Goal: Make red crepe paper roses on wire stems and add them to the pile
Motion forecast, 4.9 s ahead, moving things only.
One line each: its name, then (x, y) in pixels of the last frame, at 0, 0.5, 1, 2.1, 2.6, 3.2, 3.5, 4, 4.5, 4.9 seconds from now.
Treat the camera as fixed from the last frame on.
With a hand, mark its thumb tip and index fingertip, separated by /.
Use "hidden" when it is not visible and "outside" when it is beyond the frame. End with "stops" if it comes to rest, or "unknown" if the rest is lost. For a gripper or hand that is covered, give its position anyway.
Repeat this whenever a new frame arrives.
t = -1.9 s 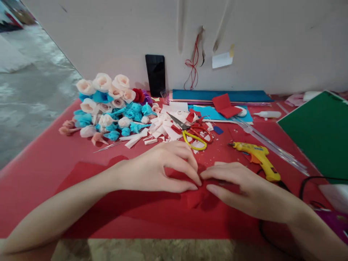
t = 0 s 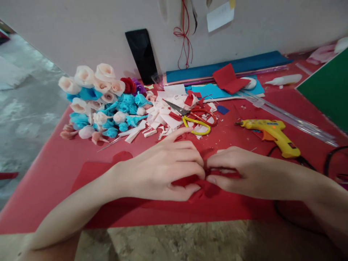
red crepe paper rose on wire stem: (201, 183) (200, 182) (200, 182) (196, 182) (197, 183) (203, 183) (202, 183) (204, 184) (216, 159) (218, 159)
left hand: (200, 181)/(199, 182) (195, 179)/(198, 179) (193, 176)/(195, 177) (194, 171)/(197, 174) (182, 168)/(204, 174) (179, 172)/(203, 170) (181, 171)/(202, 166) (178, 172)/(200, 165) (192, 144)/(188, 167) (193, 150)/(189, 171)
right hand: (210, 178)/(214, 185) (210, 175)/(214, 183) (208, 174)/(212, 182) (204, 178)/(203, 177) (209, 180)/(212, 178) (219, 178)/(207, 171) (219, 179)/(207, 170) (220, 177)/(210, 170) (230, 152)/(210, 148) (230, 144)/(209, 151)

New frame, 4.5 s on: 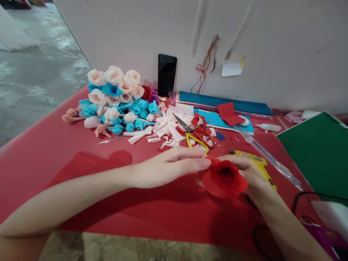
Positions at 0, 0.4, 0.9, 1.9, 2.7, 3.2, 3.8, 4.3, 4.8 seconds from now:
red crepe paper rose on wire stem: (224, 178) (226, 178) (216, 151) (215, 172) (221, 191) (219, 172) (224, 169) (224, 137) (236, 148)
left hand: (211, 162)/(203, 179) (212, 167)/(204, 183) (210, 167)/(223, 178) (208, 187)/(209, 177) (208, 195)/(211, 188) (203, 149)/(211, 153) (204, 144)/(202, 158) (190, 166)/(192, 152) (193, 149)/(194, 149)
right hand: (234, 174)/(217, 168) (235, 169)/(215, 170) (225, 161)/(213, 163) (209, 181)/(207, 174) (207, 179)/(207, 185) (208, 173)/(204, 173) (211, 170)/(205, 168) (214, 156)/(213, 152) (224, 161)/(217, 154)

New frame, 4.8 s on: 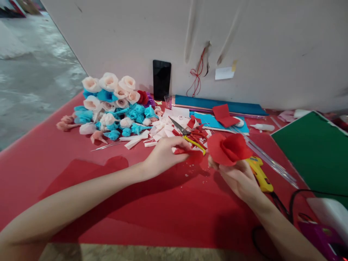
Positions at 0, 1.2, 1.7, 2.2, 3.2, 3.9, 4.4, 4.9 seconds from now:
red crepe paper rose on wire stem: (229, 149) (229, 200) (225, 203) (212, 165) (205, 145) (212, 148) (224, 152) (202, 154)
red crepe paper petal: (190, 156) (206, 162) (209, 167) (190, 153) (187, 144) (186, 143) (185, 133) (182, 150)
left hand: (188, 152)/(189, 152) (199, 181)/(220, 169) (205, 191)/(221, 172) (208, 177)/(211, 155) (202, 160)/(200, 146) (201, 164)/(200, 146) (187, 143)/(191, 138) (197, 156)/(198, 153)
right hand: (218, 163)/(212, 157) (211, 173)/(203, 171) (214, 169)/(202, 169) (198, 177)/(206, 154) (202, 172)/(202, 167) (200, 170)/(198, 165) (207, 168)/(202, 169) (201, 170)/(201, 172)

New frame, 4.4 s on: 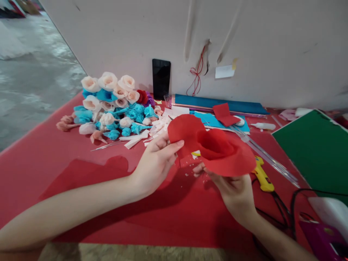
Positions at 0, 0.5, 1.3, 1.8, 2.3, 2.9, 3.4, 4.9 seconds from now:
red crepe paper rose on wire stem: (224, 152) (201, 153) (206, 171) (204, 168) (202, 168) (201, 167) (209, 165) (202, 153)
red crepe paper petal: (184, 132) (181, 150) (190, 145) (189, 147) (189, 146) hidden hidden hidden
left hand: (186, 143)/(190, 137) (196, 155)/(198, 152) (199, 160)/(198, 165) (194, 160)/(202, 157) (205, 195)/(209, 159) (205, 194)/(210, 152) (209, 193)/(215, 165) (203, 171)/(209, 166)
right hand: (206, 168)/(202, 169) (201, 170)/(201, 172) (202, 173)/(200, 180) (200, 176)/(203, 184) (199, 176)/(198, 180) (196, 182)/(199, 169) (199, 178)/(198, 170) (201, 178)/(206, 162)

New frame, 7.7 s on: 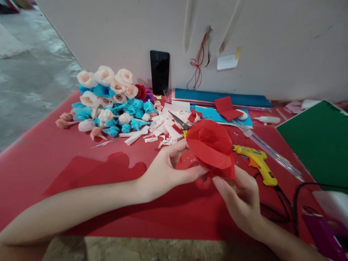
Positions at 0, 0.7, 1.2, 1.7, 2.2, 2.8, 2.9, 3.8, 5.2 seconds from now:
red crepe paper rose on wire stem: (211, 147) (217, 148) (216, 149) (214, 147) (209, 149) (208, 151) (208, 152) (208, 159) (205, 166)
left hand: (210, 169)/(211, 152) (210, 171)/(214, 160) (206, 170)/(206, 163) (208, 169)/(205, 156) (193, 157)/(196, 155) (190, 163)/(190, 159) (191, 161)/(186, 158) (184, 153)/(191, 151) (191, 161)/(183, 160)
right hand: (211, 176)/(207, 171) (212, 170)/(211, 177) (206, 175)/(210, 177) (206, 171)/(207, 178) (209, 173)/(204, 179) (206, 178)/(202, 184) (205, 178)/(202, 184) (206, 183)/(201, 186) (220, 193)/(204, 200)

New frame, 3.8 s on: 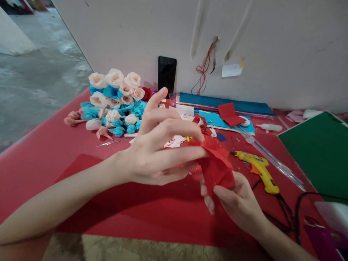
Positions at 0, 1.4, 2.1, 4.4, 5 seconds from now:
red crepe paper rose on wire stem: (214, 163) (212, 170) (220, 184) (216, 187) (215, 190)
left hand: (191, 157)/(199, 155) (199, 164)/(192, 163) (201, 166)/(202, 164) (200, 169)/(203, 171) (198, 173)/(201, 174)
right hand: (211, 187)/(206, 190) (226, 197)/(210, 203) (219, 204)/(207, 207) (210, 197)/(208, 195) (215, 199)/(215, 199)

